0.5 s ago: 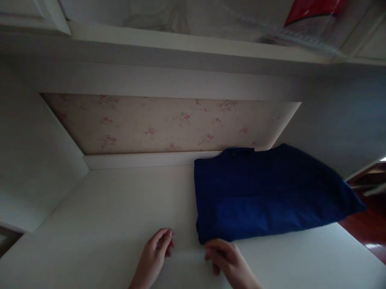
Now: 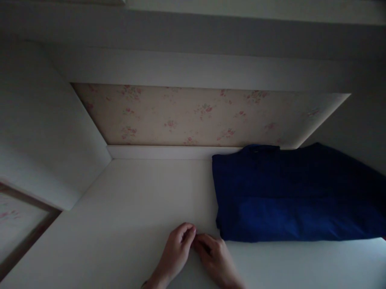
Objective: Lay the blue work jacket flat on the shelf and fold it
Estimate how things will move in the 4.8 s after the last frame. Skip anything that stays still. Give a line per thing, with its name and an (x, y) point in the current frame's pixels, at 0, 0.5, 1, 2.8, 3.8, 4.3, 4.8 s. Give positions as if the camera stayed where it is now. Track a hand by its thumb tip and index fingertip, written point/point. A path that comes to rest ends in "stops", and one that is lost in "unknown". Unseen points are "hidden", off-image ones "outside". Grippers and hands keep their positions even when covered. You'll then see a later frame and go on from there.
blue work jacket: (296, 197) (296, 197) (296, 197) (158, 246) (147, 259) (151, 268) (150, 260)
left hand: (196, 228)/(198, 233) (196, 228)/(199, 232) (197, 227)/(199, 233) (122, 275)/(116, 248) outside/(97, 257) unknown
right hand: (194, 243)/(187, 242) (194, 244)/(187, 241) (195, 244)/(188, 242) (223, 226)/(223, 220) unknown

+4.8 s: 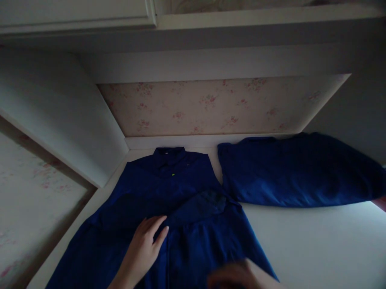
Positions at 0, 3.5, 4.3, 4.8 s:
blue work jacket: hidden (190, 185) (171, 206) (167, 219)
left hand: (166, 228)/(167, 217) (142, 164)/(138, 158) unknown

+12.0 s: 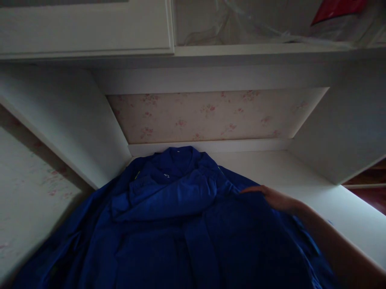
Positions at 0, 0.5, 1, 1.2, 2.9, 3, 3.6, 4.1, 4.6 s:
blue work jacket: (184, 225) (184, 221) (185, 218) (184, 215) (180, 189) stops

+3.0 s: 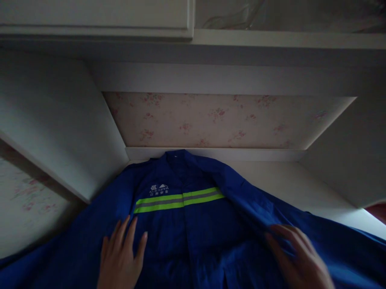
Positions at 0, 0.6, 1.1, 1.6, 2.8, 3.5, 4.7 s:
left hand: (139, 239)/(134, 219) (142, 205)/(140, 193) (198, 203)/(199, 207) (210, 206)/(206, 218) (211, 209)/(212, 222) stops
right hand: (268, 241)/(266, 229) (204, 211)/(201, 196) (217, 206)/(213, 209) (213, 207)/(210, 213) (215, 210)/(209, 209) stops

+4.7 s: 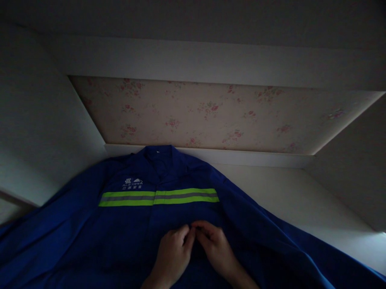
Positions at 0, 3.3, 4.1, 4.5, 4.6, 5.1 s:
blue work jacket: (154, 225) (200, 273) (219, 250) (207, 237) (209, 239) (200, 246)
left hand: (191, 229)/(192, 245) outside (188, 275)/(190, 239) (185, 271)/(190, 241) (186, 271)/(189, 241) (120, 236)/(146, 220)
right hand: (196, 231)/(189, 227) (248, 251)/(243, 242) (313, 251)/(299, 234) (327, 195)/(321, 199) (326, 189)/(321, 191) outside

